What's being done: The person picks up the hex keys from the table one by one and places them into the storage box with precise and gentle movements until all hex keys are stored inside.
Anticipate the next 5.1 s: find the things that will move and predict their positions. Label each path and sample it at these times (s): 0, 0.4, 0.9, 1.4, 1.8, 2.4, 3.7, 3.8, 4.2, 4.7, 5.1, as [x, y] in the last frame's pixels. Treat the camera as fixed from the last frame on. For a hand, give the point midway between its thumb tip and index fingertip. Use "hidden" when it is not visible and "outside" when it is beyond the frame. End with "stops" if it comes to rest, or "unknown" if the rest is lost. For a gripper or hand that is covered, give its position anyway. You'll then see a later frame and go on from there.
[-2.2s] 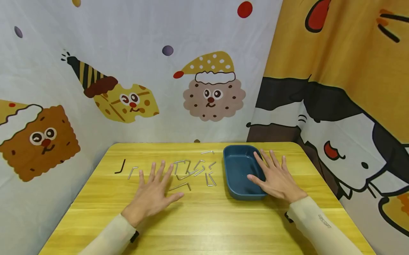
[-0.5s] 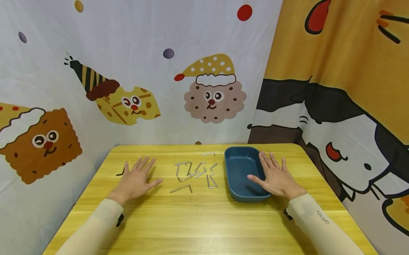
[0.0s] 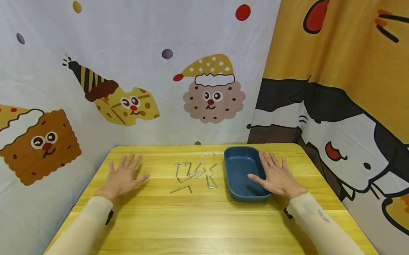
black hex key: hidden hidden hidden hidden hidden hidden [123, 174] [124, 174] [122, 174] [126, 173] [136, 169]
left hand: [145, 166] [133, 166] [131, 168] [128, 169] [125, 171] [124, 172] [124, 174] [125, 174] [124, 175] [127, 173] [137, 168]

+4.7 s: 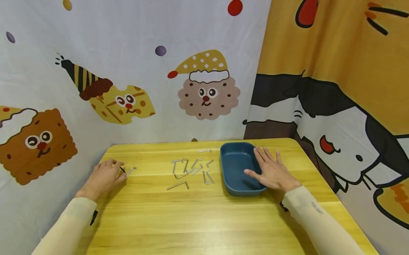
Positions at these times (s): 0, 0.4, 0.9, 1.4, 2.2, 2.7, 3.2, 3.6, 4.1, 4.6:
black hex key: [123, 170] [132, 166] [147, 164] [159, 162] [178, 159] [191, 158] [205, 159] [216, 160] [229, 160] [240, 159]
left hand: [125, 171] [134, 165] [148, 162] [161, 161] [179, 158] [192, 157] [207, 158] [218, 159] [232, 160] [243, 158]

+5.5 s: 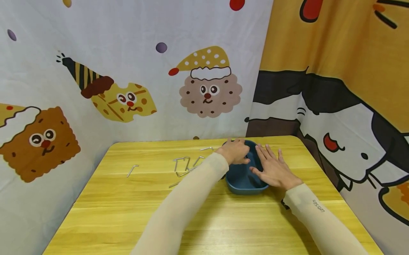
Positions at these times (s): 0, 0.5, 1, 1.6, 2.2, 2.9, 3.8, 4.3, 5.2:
black hex key: [246, 157] [242, 164] stops
left hand: [250, 159] [251, 155] [246, 152] [234, 152] [208, 154] [184, 159] [145, 169] [136, 172] [132, 177]

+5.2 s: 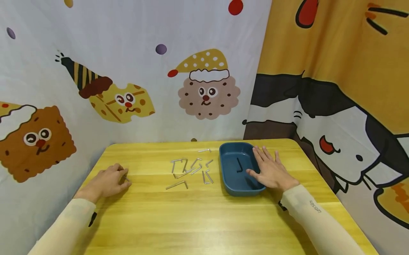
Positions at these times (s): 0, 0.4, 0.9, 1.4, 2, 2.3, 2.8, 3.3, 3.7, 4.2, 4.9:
small silver hex key: [126, 176] [126, 176] [127, 177] [129, 176] [133, 176] [139, 174] [150, 170] [163, 165] [174, 163] [189, 158] [211, 157]
left hand: [129, 178] [130, 178] [131, 177] [132, 178] [136, 176] [140, 171] [152, 167] [166, 163] [177, 160] [192, 155] [214, 153]

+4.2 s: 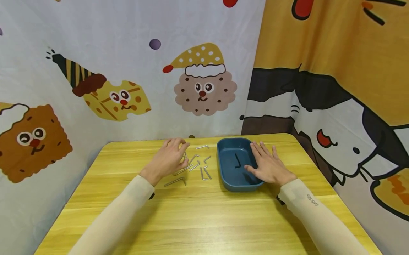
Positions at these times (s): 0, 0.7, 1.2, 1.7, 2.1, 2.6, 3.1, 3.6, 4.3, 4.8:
small silver hex key: [187, 155] [208, 153] [223, 153] [236, 155] [239, 155] [241, 155] [241, 157] stops
left hand: [190, 152] [211, 149] [227, 150] [238, 153] [241, 155] [244, 155] [246, 155] [245, 152] [229, 150] [209, 149]

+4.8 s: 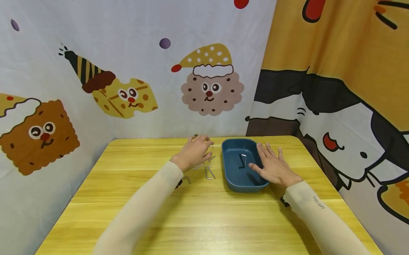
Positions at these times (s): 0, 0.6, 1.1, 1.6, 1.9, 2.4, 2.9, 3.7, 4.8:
left hand: [214, 149] [191, 153] [178, 159] [177, 163] [176, 163] [175, 165] [176, 165] [175, 166] [186, 163]

